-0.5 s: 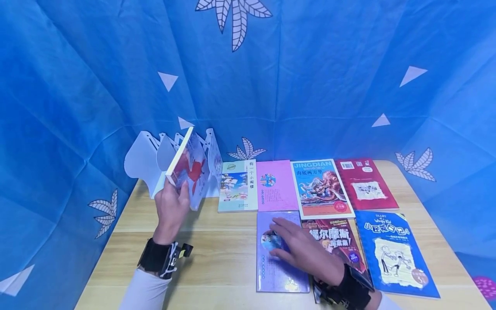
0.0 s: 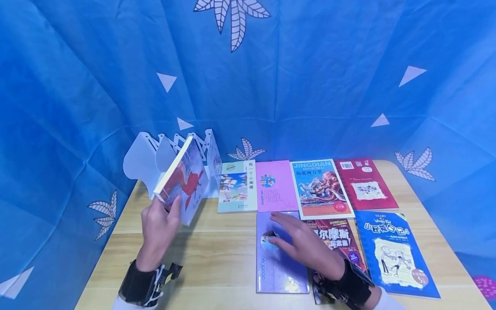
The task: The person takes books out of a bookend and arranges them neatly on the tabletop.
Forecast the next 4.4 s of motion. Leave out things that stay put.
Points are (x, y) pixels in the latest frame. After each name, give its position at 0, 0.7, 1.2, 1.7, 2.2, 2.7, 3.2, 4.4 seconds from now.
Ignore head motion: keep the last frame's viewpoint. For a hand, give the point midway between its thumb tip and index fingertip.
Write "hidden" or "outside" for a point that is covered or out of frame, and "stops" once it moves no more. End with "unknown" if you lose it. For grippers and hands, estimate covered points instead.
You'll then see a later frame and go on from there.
book with red deer cover: (184, 179) (209, 211) (222, 228) (220, 230) (218, 233) (223, 245) (230, 252) (229, 253)
left hand: (170, 192) (189, 209) (200, 220) (196, 215) (181, 204) stops
right hand: (263, 229) (249, 215) (241, 221) (245, 227) (239, 233) (243, 243) (247, 248) (246, 253)

